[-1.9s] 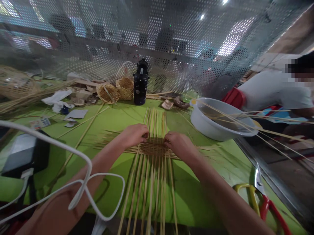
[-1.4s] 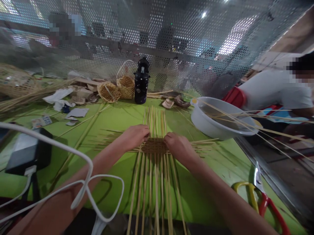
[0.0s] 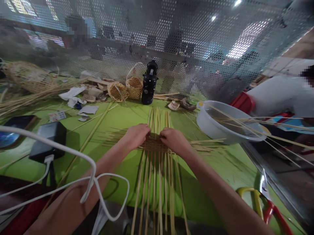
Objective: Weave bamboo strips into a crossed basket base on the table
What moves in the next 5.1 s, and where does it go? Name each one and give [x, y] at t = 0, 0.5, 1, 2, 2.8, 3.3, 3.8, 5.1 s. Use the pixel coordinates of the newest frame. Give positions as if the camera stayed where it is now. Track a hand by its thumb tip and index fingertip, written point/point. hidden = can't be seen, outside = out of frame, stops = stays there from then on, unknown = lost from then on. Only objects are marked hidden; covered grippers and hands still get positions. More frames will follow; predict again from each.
left hand: [145, 135]/[148, 137] [146, 135]/[148, 137] [146, 134]/[148, 136] [151, 142]/[156, 140] [179, 176]/[181, 157] stops
right hand: [162, 137]/[161, 140] [162, 138]/[161, 141] [161, 138]/[159, 141] [168, 138]/[168, 142] [172, 139]/[170, 141] [173, 139]/[171, 143] [176, 139]/[174, 141] [175, 138]/[175, 142]

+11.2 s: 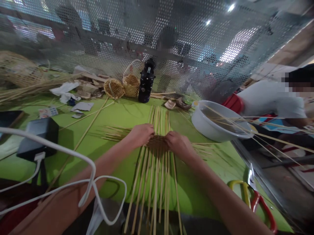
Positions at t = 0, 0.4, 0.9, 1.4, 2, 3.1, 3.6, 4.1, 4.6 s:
left hand: [153, 135]/[153, 137] [144, 135]/[147, 134] [144, 134]/[147, 135] [157, 136]/[160, 133] [164, 135]/[164, 141] [154, 134]/[155, 133] [153, 135]/[156, 137] [154, 135]/[158, 139] [156, 136]/[159, 135]
right hand: [166, 140]/[167, 142] [161, 138]/[159, 139] [160, 137]/[159, 139] [173, 137]/[169, 137] [172, 140]/[169, 141] [170, 138]/[165, 139] [167, 138]/[164, 140] [168, 139]/[166, 142] [172, 136]/[167, 136]

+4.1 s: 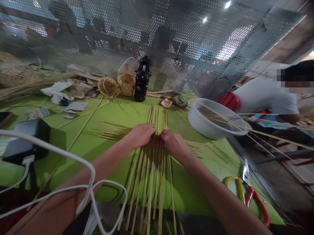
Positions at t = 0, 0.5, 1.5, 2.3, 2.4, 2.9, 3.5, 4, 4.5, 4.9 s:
left hand: [150, 134]/[154, 139] [152, 135]/[155, 134] [158, 135]/[160, 138] [159, 136]/[161, 139] [158, 136]/[161, 139] [151, 133]/[152, 132] [137, 132]/[144, 132] [139, 134]/[144, 134] stops
right hand: [164, 138]/[162, 141] [168, 135]/[163, 135] unknown

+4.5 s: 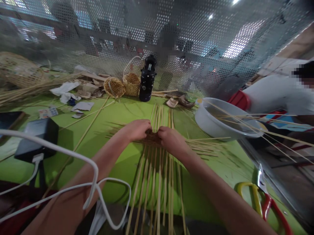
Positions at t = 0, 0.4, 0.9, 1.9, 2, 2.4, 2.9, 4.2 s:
woven bamboo strip base: [157, 140] [157, 139] [159, 139] [162, 140] [162, 140] [162, 140] [164, 141] [164, 141]
left hand: [144, 133]/[149, 134] [145, 134]/[149, 134] [152, 135]/[156, 134] [155, 137]/[160, 135] [156, 137]/[161, 134] [157, 140]/[161, 138] [159, 140]/[164, 135] [161, 139]/[165, 137]
right hand: [160, 137]/[158, 139] [161, 138]/[158, 141] [169, 139]/[163, 139] [171, 136]/[166, 138] [173, 137]/[168, 138] [171, 138]/[170, 142] [176, 139]/[172, 139] [178, 141]/[178, 145]

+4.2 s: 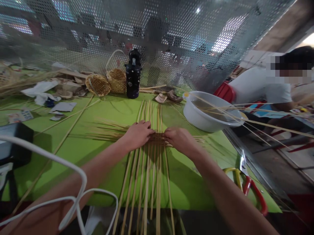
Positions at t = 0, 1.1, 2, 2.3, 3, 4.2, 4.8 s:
woven bamboo strip base: [153, 138] [150, 138] [151, 137] [149, 137] [148, 137] [146, 136] [144, 136]
left hand: [149, 136]/[154, 133] [146, 136]/[148, 137] [145, 134]/[148, 136] [143, 134]/[151, 132] [143, 135]/[144, 135] [135, 131]/[142, 132] [131, 136]/[140, 134]
right hand: [167, 137]/[167, 140] [159, 136]/[159, 138] [159, 138]/[157, 140] [158, 136]/[157, 138] [152, 136]/[151, 137] [151, 135]/[149, 137] [148, 137]/[147, 139]

